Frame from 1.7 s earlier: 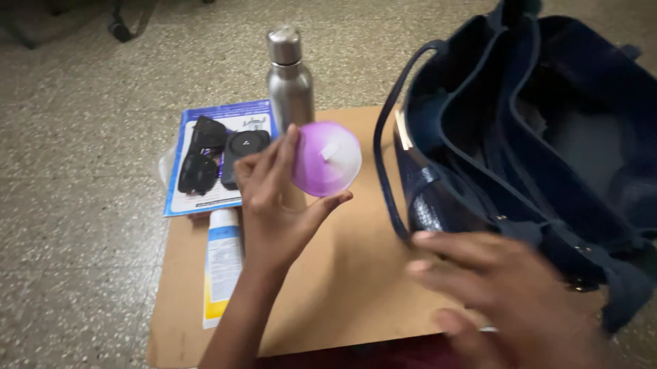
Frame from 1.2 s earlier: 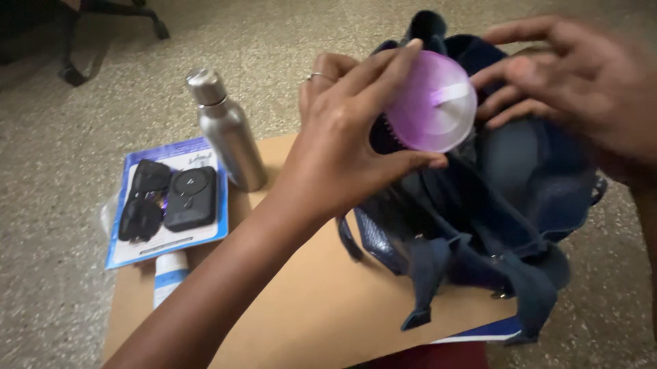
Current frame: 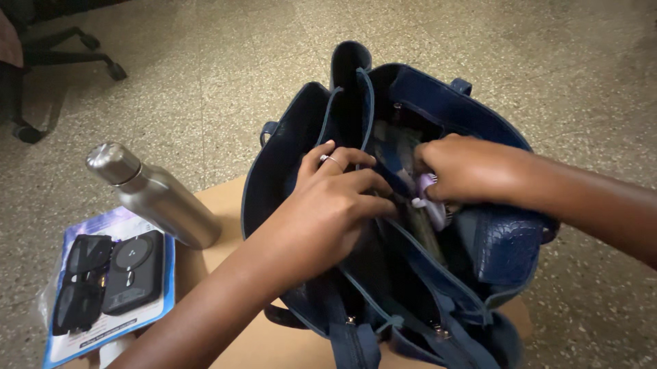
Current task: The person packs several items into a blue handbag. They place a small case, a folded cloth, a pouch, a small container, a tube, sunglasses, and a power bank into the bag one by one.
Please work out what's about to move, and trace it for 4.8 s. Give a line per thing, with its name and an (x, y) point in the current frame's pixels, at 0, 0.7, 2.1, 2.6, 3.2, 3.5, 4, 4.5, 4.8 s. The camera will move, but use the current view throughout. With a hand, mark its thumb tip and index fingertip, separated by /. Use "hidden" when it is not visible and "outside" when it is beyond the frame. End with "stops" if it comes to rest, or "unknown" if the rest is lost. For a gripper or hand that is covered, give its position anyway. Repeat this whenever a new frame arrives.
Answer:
round purple and white scalp brush: (434, 199) (441, 224) (434, 230) stops
white, yellow and blue tube: (115, 354) (115, 354) (115, 354) (115, 354) (115, 354) (115, 354) outside outside (154, 366)
blue handbag: (398, 210) (395, 210) (413, 209) (424, 201) (401, 197) stops
left hand: (362, 222)/(393, 211) (358, 222)/(390, 212) (312, 220)/(316, 180) (208, 274)/(183, 231) (195, 316)/(155, 281) (151, 337)/(111, 313) outside outside outside/(88, 351)
right hand: (426, 194)/(424, 177) (434, 214)/(437, 205) (466, 155)/(429, 143) (369, 199)/(342, 136) outside/(208, 272) outside outside/(114, 360) (177, 326)/(158, 327) (183, 306)/(178, 295)

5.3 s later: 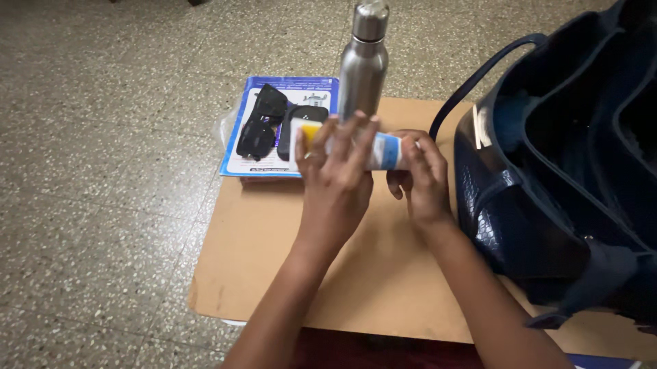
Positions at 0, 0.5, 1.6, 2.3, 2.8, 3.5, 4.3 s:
white, yellow and blue tube: (351, 149) (348, 127) (387, 73) outside (616, 80) outside (551, 160)
blue handbag: (570, 164) (570, 164) (570, 164) (570, 164) (588, 180) (587, 182) (592, 186)
left hand: (356, 167)/(371, 116) (343, 144)/(320, 122) (386, 100)/(348, 69) (590, 61)/(560, 18) (488, 116)/(481, 67) (487, 165)/(509, 57) (525, 117)/(545, 34)
right hand: (412, 139)/(391, 140) (412, 136)/(390, 137) (571, 289)/(581, 211) (611, 92)/(619, 37) (566, 113)/(590, 60) (595, 118)/(610, 25) (532, 154)/(534, 139)

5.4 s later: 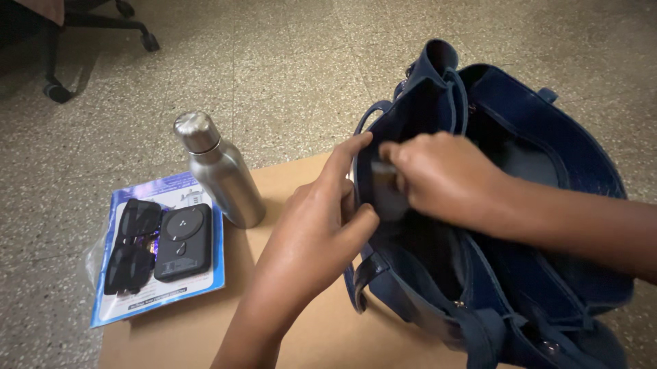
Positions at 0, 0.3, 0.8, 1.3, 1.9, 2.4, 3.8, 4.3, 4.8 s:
white, yellow and blue tube: (384, 184) (388, 207) (393, 235) (406, 256) (406, 256) (406, 256) hidden hidden hidden
black sunglasses: (132, 247) (132, 247) (132, 247) (132, 247) (132, 247) (132, 247) (132, 247) (140, 243) (146, 238)
blue handbag: (488, 205) (488, 206) (482, 208) (485, 220) (481, 220) (480, 219) (422, 250) stops
left hand: (367, 215)/(362, 137) (363, 218)/(362, 140) (362, 214)/(359, 139) (360, 208)/(350, 147) (356, 211)/(348, 150) (343, 198)/(343, 160) (248, 272)/(211, 235) (135, 288)/(113, 272) (121, 284)/(84, 268)
right hand: (407, 179)/(389, 156) (399, 212)/(387, 201) (455, 282)/(447, 271) (398, 162)/(404, 146) (408, 165)/(408, 160) (452, 244)/(404, 229) outside/(306, 313) (217, 300)/(202, 281) (234, 286)/(221, 276)

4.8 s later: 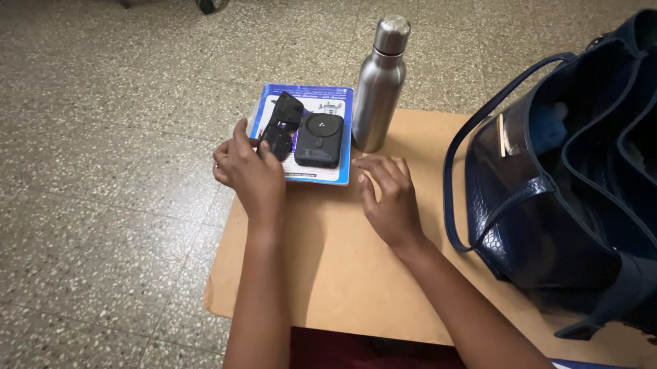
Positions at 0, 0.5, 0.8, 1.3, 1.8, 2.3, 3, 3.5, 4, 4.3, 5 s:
black sunglasses: (279, 126) (275, 109) (291, 97) (356, 151) (365, 159) (380, 173) (374, 166) (499, 118) outside outside (608, 152)
blue handbag: (570, 174) (570, 174) (570, 174) (570, 174) (570, 174) (570, 174) (570, 174) (570, 174) (570, 174) (570, 174) outside
left hand: (265, 148)/(245, 124) (256, 136)/(235, 119) (262, 129)/(239, 115) (314, 152)/(304, 129) (328, 158)/(321, 133) (352, 172)/(354, 142) (365, 175)/(363, 150) (508, 125)/(475, 56) outside outside (596, 155)/(621, 80)
right hand: (364, 177)/(357, 164) (370, 174)/(363, 156) (373, 166)/(370, 152) (425, 148)/(415, 117) (412, 146)/(411, 126) (419, 144)/(422, 130) (383, 180)/(415, 131) outside outside outside (632, 135)/(644, 130)

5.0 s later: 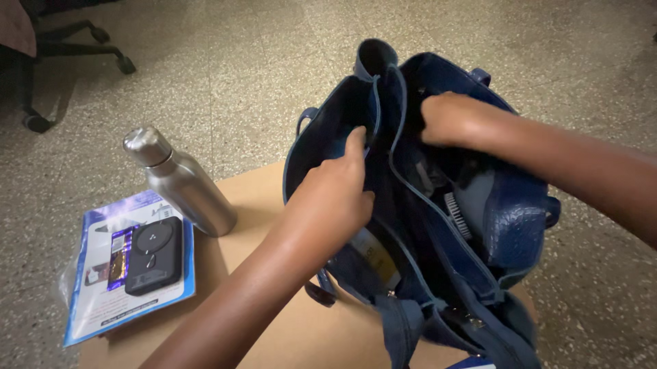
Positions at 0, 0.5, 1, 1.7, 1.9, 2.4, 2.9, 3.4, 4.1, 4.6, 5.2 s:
black sunglasses: (421, 152) (427, 161) (429, 159) (429, 162) (429, 163) (430, 162) (432, 160) (424, 166) hidden hidden hidden
left hand: (366, 197)/(356, 127) (365, 190)/(356, 132) (368, 185)/(358, 127) (367, 185)/(357, 135) (363, 187)/(355, 139) (361, 188)/(353, 140) (356, 188)/(351, 144) (228, 190)/(228, 167) (155, 269)/(133, 248) (113, 297)/(90, 271) (191, 270)/(122, 258)
right hand: (426, 136)/(434, 127) (420, 130)/(423, 126) (428, 133)/(423, 123) (421, 132)/(423, 120) (422, 134)/(422, 125) (419, 133)/(419, 119) (423, 122)/(423, 121) (449, 128)/(439, 108) outside (175, 279)/(154, 266) (181, 273)/(170, 261)

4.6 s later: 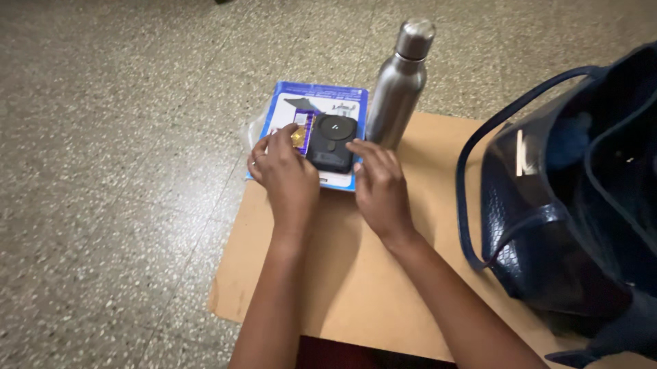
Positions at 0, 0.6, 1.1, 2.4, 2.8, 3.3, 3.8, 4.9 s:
black power bank: (333, 142) (333, 142) (332, 145) (394, 152) (385, 166) (489, 315) outside outside
blue handbag: (580, 200) (580, 200) (580, 200) (580, 200) (580, 200) (580, 200) (580, 200) (625, 217)
left hand: (297, 158)/(294, 127) (362, 168)/(319, 130) (350, 160)/(317, 135) (410, 185)/(382, 152) (347, 161)/(337, 147) (379, 162)/(384, 155) (541, 153)/(572, 144) (581, 150)/(620, 158)
right hand: (360, 167)/(352, 147) (368, 164)/(363, 150) (374, 158)/(370, 146) (419, 142)/(391, 135) (408, 146)/(386, 143) (530, 294)/(486, 253) outside outside

